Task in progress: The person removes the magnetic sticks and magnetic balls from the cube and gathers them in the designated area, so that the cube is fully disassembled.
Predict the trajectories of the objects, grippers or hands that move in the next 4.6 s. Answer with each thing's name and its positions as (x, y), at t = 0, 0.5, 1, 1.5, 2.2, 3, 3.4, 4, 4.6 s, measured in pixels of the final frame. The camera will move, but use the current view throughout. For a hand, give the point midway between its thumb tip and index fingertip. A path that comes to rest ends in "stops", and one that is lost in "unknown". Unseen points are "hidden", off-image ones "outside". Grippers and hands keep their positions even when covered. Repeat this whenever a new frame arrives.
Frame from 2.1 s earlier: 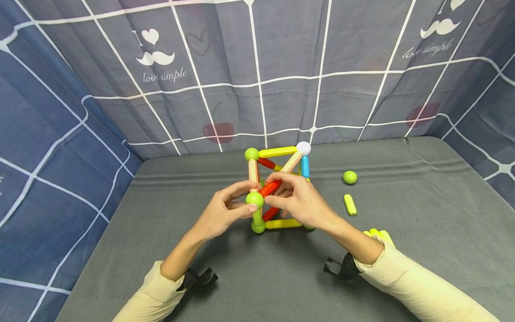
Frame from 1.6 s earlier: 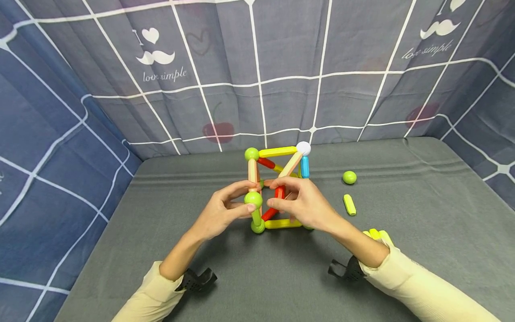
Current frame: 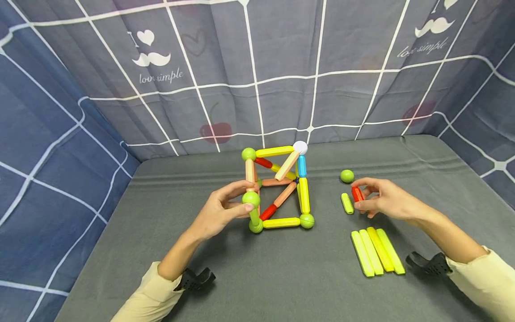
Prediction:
long peach magnetic stick: (287, 165) (287, 165) (287, 165) (287, 165) (287, 165) (282, 179) (292, 185) (329, 200) (388, 228)
right hand: (353, 198) (352, 201) (354, 203) (352, 200) (296, 164) (280, 172) (286, 176) (323, 190) (380, 218)

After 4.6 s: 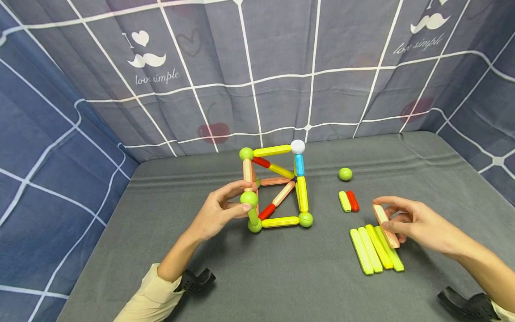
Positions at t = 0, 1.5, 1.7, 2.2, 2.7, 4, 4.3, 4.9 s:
long peach magnetic stick: (386, 225) (394, 242) stops
short blue magnetic stick: (300, 165) (300, 165) (300, 165) (300, 165) (299, 162) (309, 159) (324, 166) (360, 194)
right hand: (378, 215) (352, 197) (328, 182) (298, 164) (297, 163) (304, 158) (321, 166) (356, 195)

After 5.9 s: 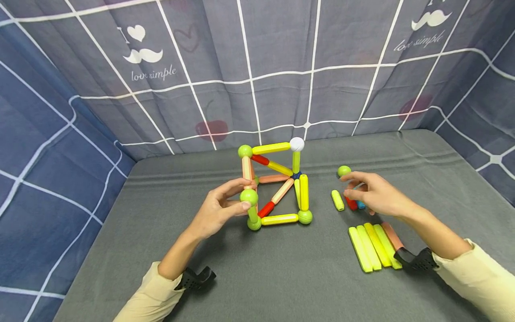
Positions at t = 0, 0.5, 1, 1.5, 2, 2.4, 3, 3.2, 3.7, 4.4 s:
long yellow magnetic stick: (304, 192) (304, 192) (302, 192) (308, 196) (340, 208) (388, 221) (407, 240) (407, 241) (403, 235) (403, 235)
right hand: (340, 188) (297, 186) (295, 183) (301, 187) (331, 198) (379, 210) (397, 228) (397, 228) (396, 219) (307, 217)

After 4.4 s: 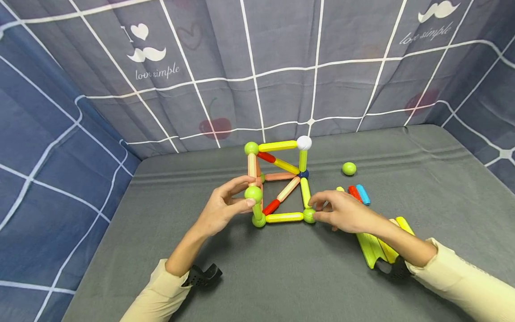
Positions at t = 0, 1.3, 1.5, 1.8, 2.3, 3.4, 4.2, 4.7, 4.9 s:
magnetic cube frame: (281, 182) (270, 194) (271, 194) (270, 194) (271, 197) (275, 209) stops
green magnetic ball: (253, 195) (269, 220) (269, 220) (268, 221) (290, 220) (316, 215) stops
long lime-green magnetic stick: (257, 211) (271, 235) (271, 235) (271, 236) (289, 234) (310, 230) stops
long peach magnetic stick: (252, 168) (250, 197) (249, 197) (249, 197) (260, 202) (277, 221) stops
left hand: (253, 191) (241, 195) (228, 182) (229, 173) (235, 188) (244, 212) (249, 219) stops
right hand: (311, 214) (308, 209) (308, 209) (308, 209) (307, 197) (301, 184) (307, 223) stops

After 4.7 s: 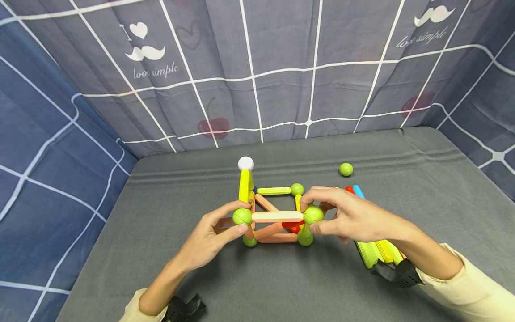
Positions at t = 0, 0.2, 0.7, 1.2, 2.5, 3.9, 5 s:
green magnetic ball: (314, 216) (313, 217) (313, 213) (327, 204) (360, 169) stops
long lime-green magnetic stick: (308, 231) (308, 231) (308, 231) (308, 231) (308, 231) (309, 228) (313, 219)
right hand: (307, 225) (306, 227) (304, 222) (317, 211) (359, 168) (305, 237) (309, 229)

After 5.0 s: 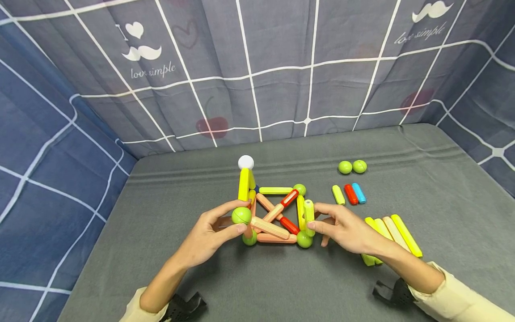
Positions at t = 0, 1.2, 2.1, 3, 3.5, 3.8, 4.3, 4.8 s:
long lime-green magnetic stick: (310, 217) (375, 219) (419, 232) (413, 234) stops
right hand: (307, 228) (368, 210) (409, 219) (406, 217) (335, 218) (288, 226) (267, 234) (266, 230)

